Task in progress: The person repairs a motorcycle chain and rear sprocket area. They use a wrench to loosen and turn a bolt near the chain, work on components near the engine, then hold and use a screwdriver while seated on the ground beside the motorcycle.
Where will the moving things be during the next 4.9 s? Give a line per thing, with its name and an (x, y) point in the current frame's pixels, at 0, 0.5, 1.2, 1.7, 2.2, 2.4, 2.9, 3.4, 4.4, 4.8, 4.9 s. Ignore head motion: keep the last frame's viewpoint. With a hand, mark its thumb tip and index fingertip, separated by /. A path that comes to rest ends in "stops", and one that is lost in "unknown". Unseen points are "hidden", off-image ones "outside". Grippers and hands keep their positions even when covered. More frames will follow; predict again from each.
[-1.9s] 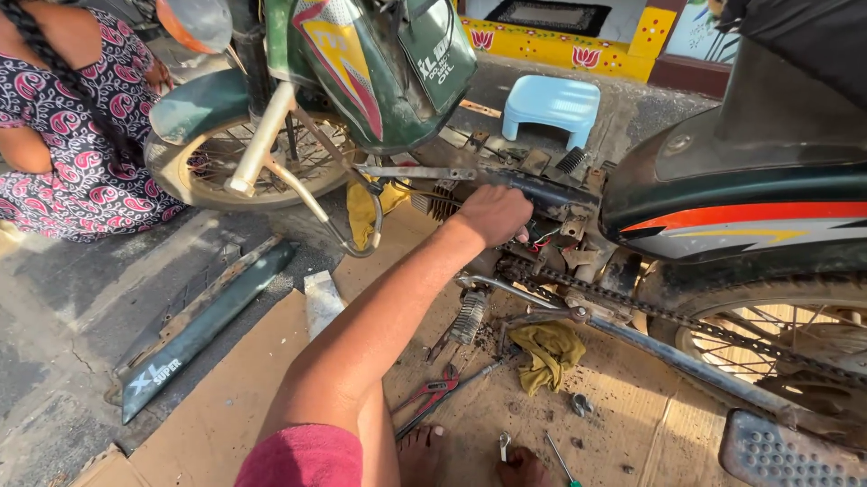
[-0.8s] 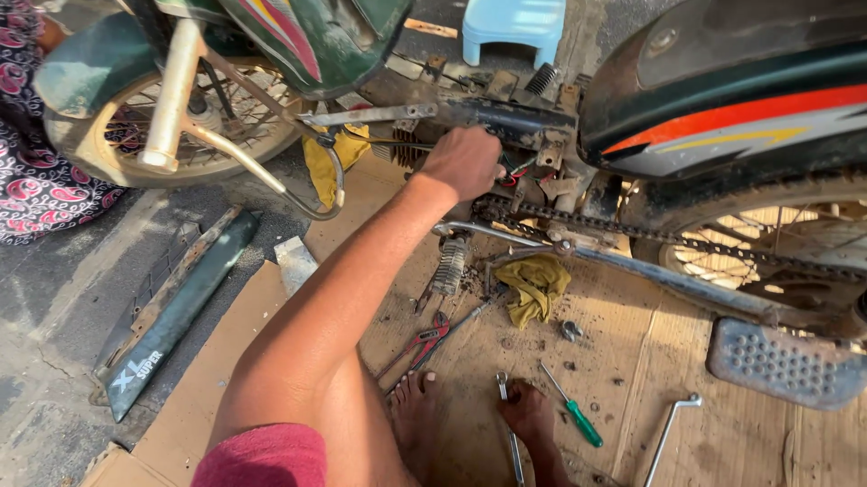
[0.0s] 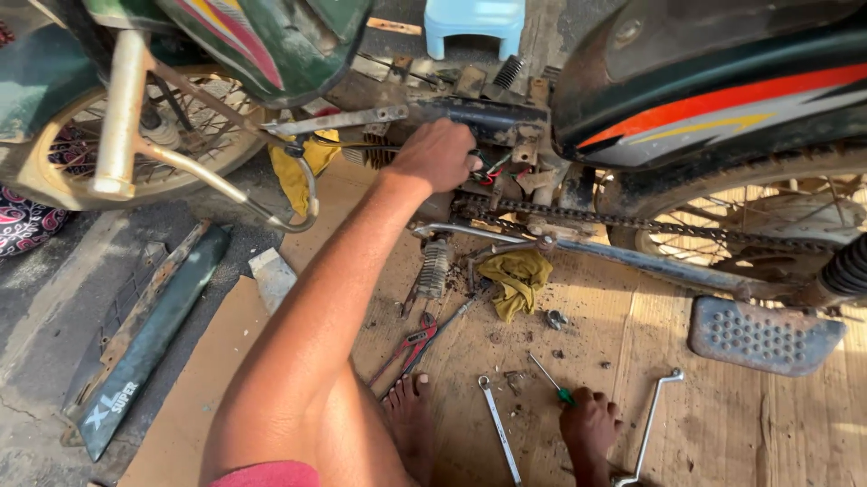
green-handled screwdriver: (561, 391) (554, 374) (488, 110) (452, 86) (446, 111) (451, 103) (453, 100) (442, 126) (430, 99) (430, 95) (443, 97)
left hand: (482, 165)/(460, 167) (465, 159)/(458, 162) (498, 153)/(490, 135) (473, 153)/(473, 143) (481, 168)/(471, 154) (480, 171)/(477, 158) (479, 172)/(472, 156) (474, 169)/(468, 164) (469, 168)/(476, 166) stops
right hand: (564, 396)/(576, 393) (564, 380)/(572, 373) (529, 59)/(525, 49) (469, 43)/(463, 97) (451, 56)/(447, 102) (457, 54)/(462, 121) (482, 48)/(467, 115) (440, 60)/(439, 111) (446, 65)/(450, 126) (458, 60)/(459, 127) (471, 63)/(465, 127)

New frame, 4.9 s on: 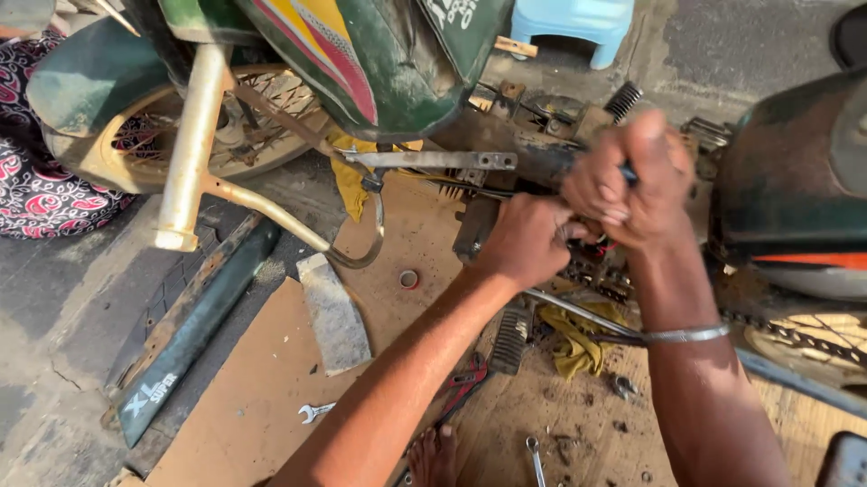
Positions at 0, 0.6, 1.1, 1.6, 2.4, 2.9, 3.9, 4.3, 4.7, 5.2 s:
green-handled screwdriver: (625, 179) (597, 164) (602, 166) (596, 159) (572, 479) (542, 471) (541, 465) (566, 478) outside outside
left hand: (583, 228)/(592, 225) (575, 213)/(584, 207) (580, 215)/(587, 202) (572, 219)/(584, 202) outside/(581, 463) (528, 440)/(547, 434) (504, 416)/(538, 426) (527, 420)/(567, 439) (549, 429)/(589, 464) (563, 435)/(601, 472)
right hand: (656, 115)/(614, 193) (633, 103)/(585, 168) (646, 107)/(591, 171) (637, 109)/(596, 154) (606, 435)/(577, 441) outside/(615, 482) outside/(621, 485) outside outside outside

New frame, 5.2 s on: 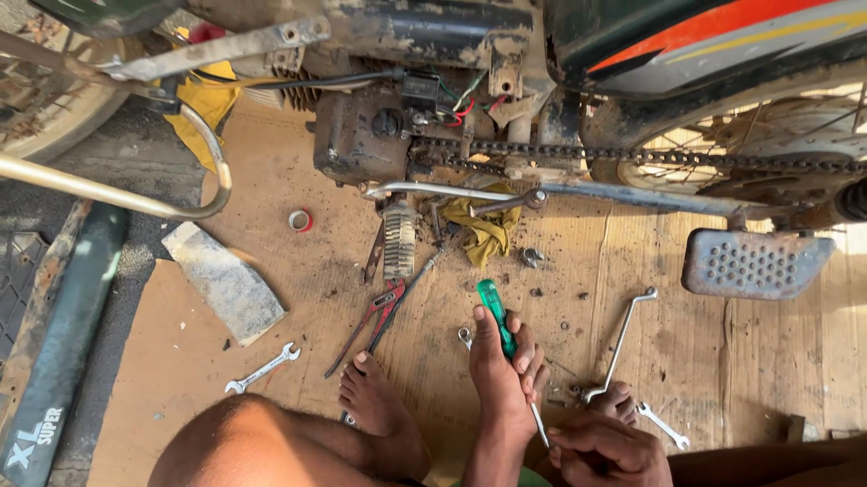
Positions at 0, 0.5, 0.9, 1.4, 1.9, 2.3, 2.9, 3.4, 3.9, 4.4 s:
green-handled screwdriver: (513, 358) (504, 347) (482, 350) (474, 358) (474, 362) (475, 363) (477, 362) (479, 362) (499, 367) (497, 367)
left hand: (474, 311)/(515, 329) (466, 309)/(505, 325) (434, 313)/(476, 322) (415, 333)/(459, 340) (412, 346)/(455, 351) (411, 348)/(458, 351) (416, 354)/(465, 350) (414, 341)/(463, 345) (440, 326)/(485, 346) (445, 323)/(489, 346)
right hand: (564, 452)/(560, 434) (563, 446)/(552, 425) (569, 433)/(570, 414) (548, 425)/(557, 413) (534, 424)/(552, 416) (536, 423)/(551, 414) (548, 397)/(554, 391) (571, 413)/(573, 399) (571, 440)/(563, 426) (566, 450)/(557, 430)

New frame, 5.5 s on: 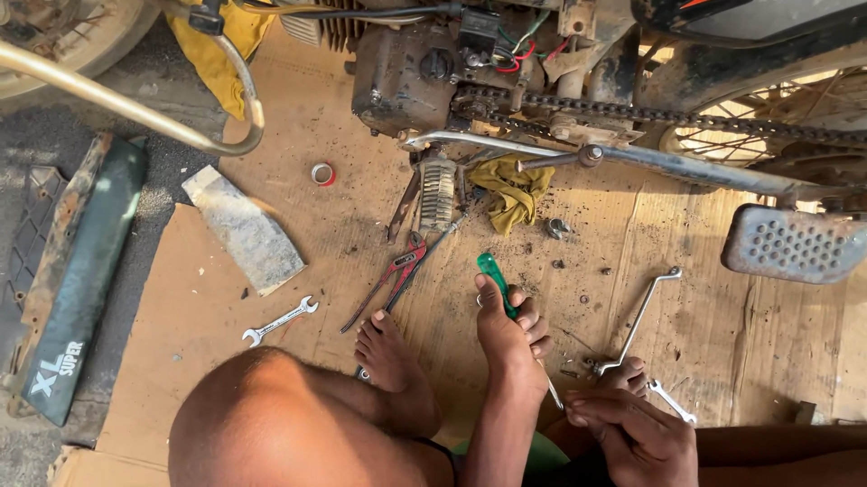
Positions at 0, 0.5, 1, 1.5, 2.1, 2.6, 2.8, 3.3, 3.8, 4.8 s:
green-handled screwdriver: (520, 329) (509, 330) (508, 336) (510, 338) (513, 339) (511, 340) (512, 339) (524, 330) (533, 330) (538, 328)
left hand: (474, 278)/(513, 305) (443, 292)/(494, 316) (435, 302)/(492, 320) (438, 303)/(492, 321) (439, 307)/(495, 324) (441, 305)/(497, 324) (442, 301)/(495, 320) (470, 288)/(505, 300) (479, 285)/(525, 267) (492, 278)/(540, 275)
right hand: (583, 414)/(580, 405) (579, 409)/(590, 397) (572, 402)/(580, 397) (576, 407)/(578, 399) (577, 401)/(583, 398) (608, 390)/(615, 381) (602, 400)/(611, 386) (600, 406)/(594, 388) (597, 410)/(590, 394) (590, 389)/(579, 397)

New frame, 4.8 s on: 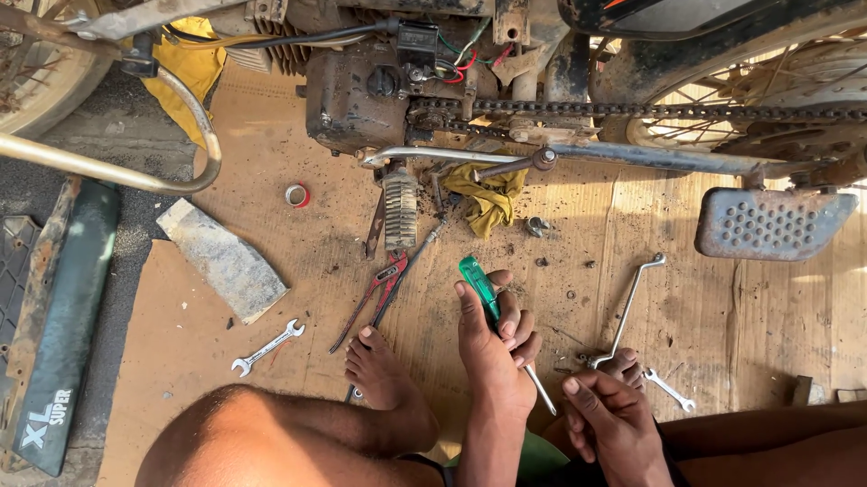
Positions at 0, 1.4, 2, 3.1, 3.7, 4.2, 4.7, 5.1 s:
green-handled screwdriver: (508, 333) (521, 340) (532, 342) (538, 348) (540, 350) (541, 350) (543, 351) (536, 348)
left hand: (456, 288)/(505, 279) (485, 282)/(524, 297) (503, 281)/(542, 304) (512, 283)/(550, 310) (514, 285)/(552, 311) (516, 286)/(553, 313) (512, 284)/(550, 311) (504, 284)/(539, 303)
right hand: (574, 386)/(564, 394) (565, 435)/(559, 419) (570, 441)/(562, 429) (577, 446)/(572, 432) (580, 448)/(572, 434) (570, 452)/(566, 432) (593, 466)/(592, 456) (580, 460)/(580, 434)

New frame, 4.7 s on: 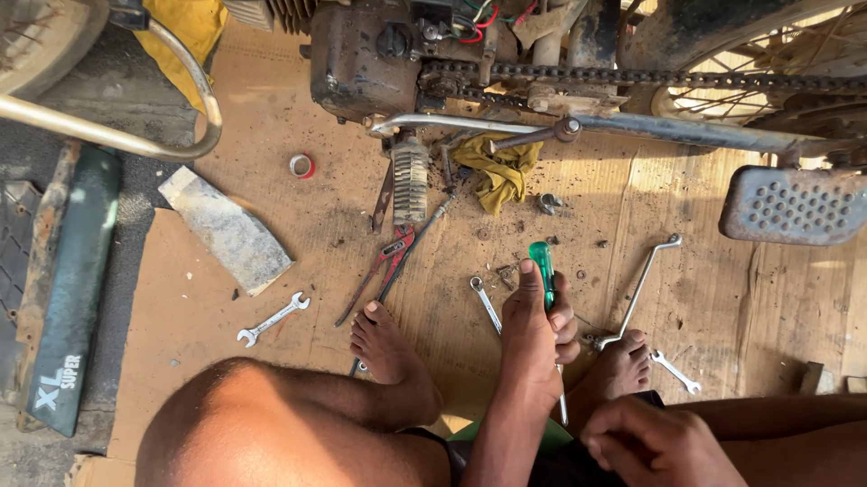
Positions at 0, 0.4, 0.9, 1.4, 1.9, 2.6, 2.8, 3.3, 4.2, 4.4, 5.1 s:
green-handled screwdriver: (553, 331) (546, 327) (520, 327) (505, 331) (512, 335) (512, 335) (512, 335) (513, 335) (520, 331) (521, 329) (529, 329)
left hand: (524, 261)/(561, 290) (515, 261)/(551, 282) (466, 278)/(506, 283) (440, 298)/(482, 295) (442, 302)/(482, 298) (438, 304)/(479, 302) (438, 307)/(480, 304) (435, 315)/(482, 306) (456, 283)/(499, 294) (462, 278)/(506, 293) (479, 279)/(520, 296)
right hand: (596, 445)/(595, 435) (583, 439)/(583, 413) (575, 417)/(592, 402) (570, 412)/(587, 400) (577, 398)/(588, 391) (572, 392)/(594, 398) (573, 391)/(593, 396) (579, 387)/(595, 388) (598, 402)/(586, 383) (592, 406)/(578, 386) (589, 399)/(574, 386)

